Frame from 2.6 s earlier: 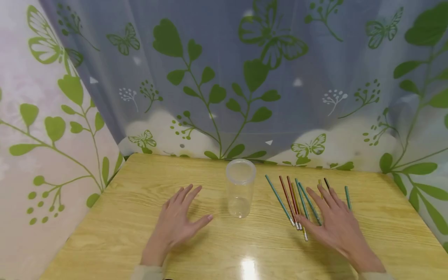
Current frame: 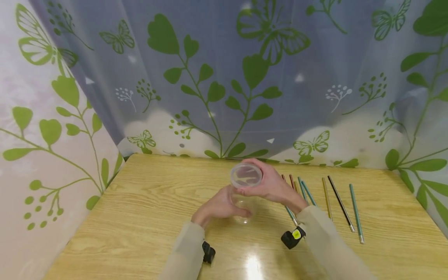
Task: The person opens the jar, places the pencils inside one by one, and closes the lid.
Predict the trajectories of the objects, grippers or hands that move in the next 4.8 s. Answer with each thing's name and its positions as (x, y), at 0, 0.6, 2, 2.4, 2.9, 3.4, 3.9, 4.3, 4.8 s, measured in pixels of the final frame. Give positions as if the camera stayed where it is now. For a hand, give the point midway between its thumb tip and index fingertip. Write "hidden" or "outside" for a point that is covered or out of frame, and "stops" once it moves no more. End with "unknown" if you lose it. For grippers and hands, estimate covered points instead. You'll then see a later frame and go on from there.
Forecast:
right hand: (238, 175) (238, 177) (239, 174) (240, 173) (237, 173) (236, 173) (244, 174) (245, 174) (248, 173)

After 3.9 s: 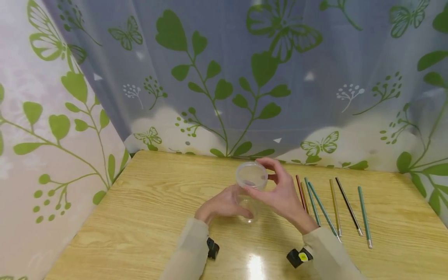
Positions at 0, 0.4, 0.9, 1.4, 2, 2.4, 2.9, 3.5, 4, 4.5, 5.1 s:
left hand: (254, 198) (255, 199) (253, 196) (254, 194) (255, 194) (249, 190) (249, 185) stops

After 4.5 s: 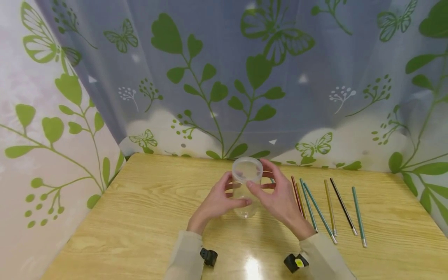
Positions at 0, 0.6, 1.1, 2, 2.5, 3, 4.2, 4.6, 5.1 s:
clear plastic jar: (246, 193) (246, 193) (246, 193) (246, 192) (246, 192) (246, 192) (245, 192) (244, 191) (237, 188)
round clear plastic lid: (247, 170) (248, 170) (247, 169) (247, 169) (248, 169) (247, 169) (248, 167) (250, 166) (259, 172)
right hand: (252, 170) (253, 170) (252, 171) (250, 171) (252, 172) (252, 169) (251, 171) (254, 171) (261, 178)

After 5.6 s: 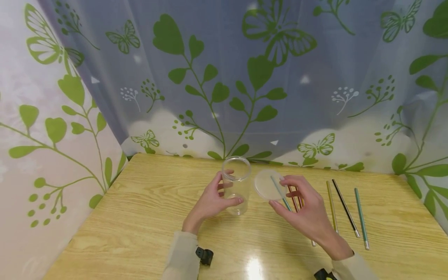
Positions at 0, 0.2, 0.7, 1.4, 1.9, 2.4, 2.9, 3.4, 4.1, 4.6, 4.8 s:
round clear plastic lid: (270, 185) (274, 191) (276, 212) (269, 247) (266, 251) stops
right hand: (273, 191) (277, 197) (279, 218) (273, 243) (268, 249) (268, 250) (295, 210) (312, 201) (309, 194) stops

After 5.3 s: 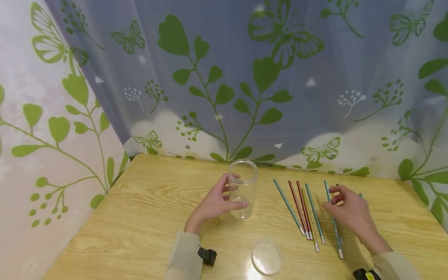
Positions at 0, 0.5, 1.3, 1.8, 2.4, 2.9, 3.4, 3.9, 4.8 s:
teal pencil: (333, 219) (334, 212) (332, 192) (325, 175) (319, 156) (313, 145) (300, 142) (285, 148) (259, 171)
right hand: (321, 193) (328, 190) (330, 169) (325, 155) (325, 138) (323, 130) (314, 126) (298, 130) (264, 146)

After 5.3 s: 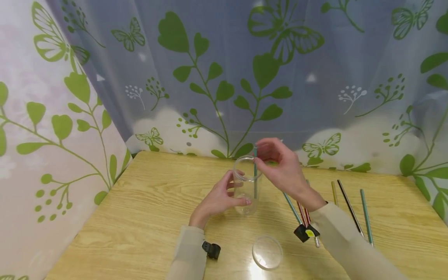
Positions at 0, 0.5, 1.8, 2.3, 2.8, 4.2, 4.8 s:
teal pencil: (255, 177) (253, 185) (245, 185) stops
right hand: (254, 153) (248, 164) (243, 164) (253, 160) (277, 163) (307, 180) (307, 193)

